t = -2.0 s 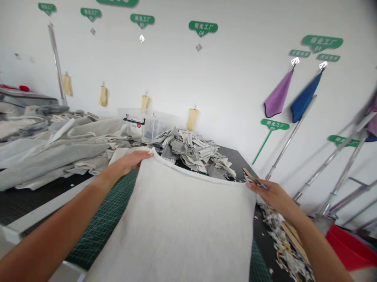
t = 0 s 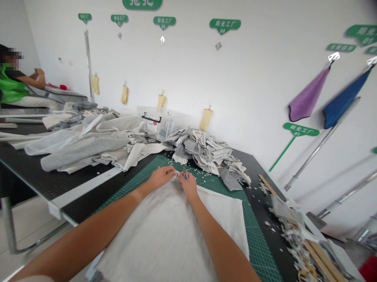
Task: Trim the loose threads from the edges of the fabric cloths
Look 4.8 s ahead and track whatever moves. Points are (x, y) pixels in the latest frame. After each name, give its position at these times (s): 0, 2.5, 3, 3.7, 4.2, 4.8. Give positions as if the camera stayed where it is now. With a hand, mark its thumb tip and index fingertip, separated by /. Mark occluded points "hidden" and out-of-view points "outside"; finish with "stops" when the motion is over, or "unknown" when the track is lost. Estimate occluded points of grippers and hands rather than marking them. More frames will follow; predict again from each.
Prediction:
white fabric cloth: (174, 233) (177, 223) (177, 225) (175, 225) (174, 226) (174, 229)
blue-handled thread snips: (186, 175) (183, 171) (180, 172) stops

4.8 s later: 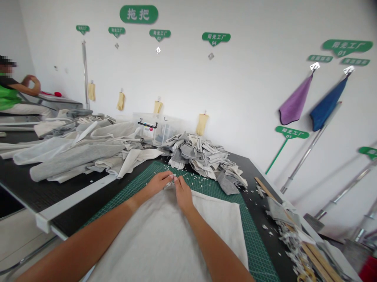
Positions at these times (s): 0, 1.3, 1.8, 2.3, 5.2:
white fabric cloth: (170, 237) (169, 238) (169, 238) (170, 239) (203, 212)
blue-handled thread snips: (176, 178) (176, 179) (177, 179) (182, 180) (336, 174)
left hand: (174, 177)/(173, 181) (174, 177)/(173, 183) (173, 176)/(174, 182) (174, 179)/(174, 182) (168, 132)/(170, 133)
right hand: (177, 179)/(176, 185) (177, 179)/(177, 186) (180, 178)/(177, 185) (174, 179)/(175, 182) (311, 172)/(326, 187)

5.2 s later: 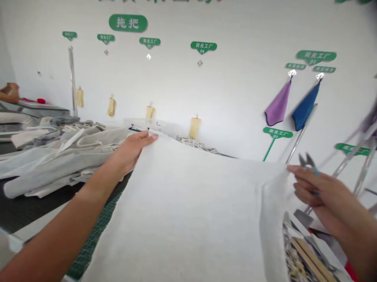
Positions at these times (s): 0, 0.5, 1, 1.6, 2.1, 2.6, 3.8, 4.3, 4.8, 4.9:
white fabric cloth: (194, 215) (181, 237) (177, 241) (177, 250) stops
blue-handled thread snips: (312, 170) (247, 207) (220, 201) (188, 193) (190, 193) (192, 193) (189, 193) (185, 192) hidden hidden
left hand: (158, 137)/(160, 138) (170, 178)/(169, 181) (176, 183)/(174, 186) (181, 195)/(179, 198) (182, 195)/(182, 197) (180, 193)/(182, 192) (180, 191)/(181, 193) (179, 188)/(179, 191) stops
right hand: (292, 169)/(305, 182) (243, 207)/(252, 217) unknown

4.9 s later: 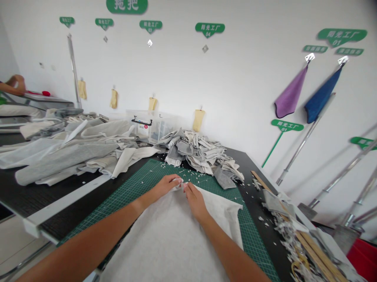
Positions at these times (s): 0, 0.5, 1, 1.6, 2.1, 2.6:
left hand: (182, 180)/(182, 184) (182, 182)/(183, 186) (182, 183)/(183, 186) (183, 183)/(184, 188) (184, 183)/(185, 184) (186, 188)/(185, 190)
right hand: (187, 185)/(185, 193) (186, 186)/(185, 193) (186, 186)/(185, 193) (189, 184)/(186, 192) (185, 185)/(184, 189) (188, 183)/(189, 186)

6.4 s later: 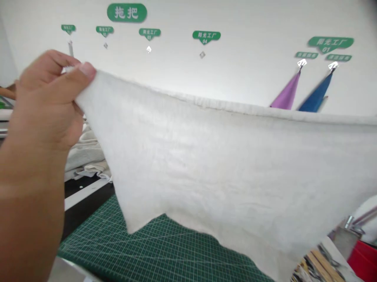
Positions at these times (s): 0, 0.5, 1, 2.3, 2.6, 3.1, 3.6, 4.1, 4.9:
white fabric cloth: (221, 172) (193, 230) (184, 236) (179, 240) (178, 242) stops
left hand: (84, 81)/(101, 103) (160, 156)/(158, 159) (165, 174)/(164, 179) (177, 188)/(178, 190) (176, 186)/(173, 193) (176, 186)/(176, 189) stops

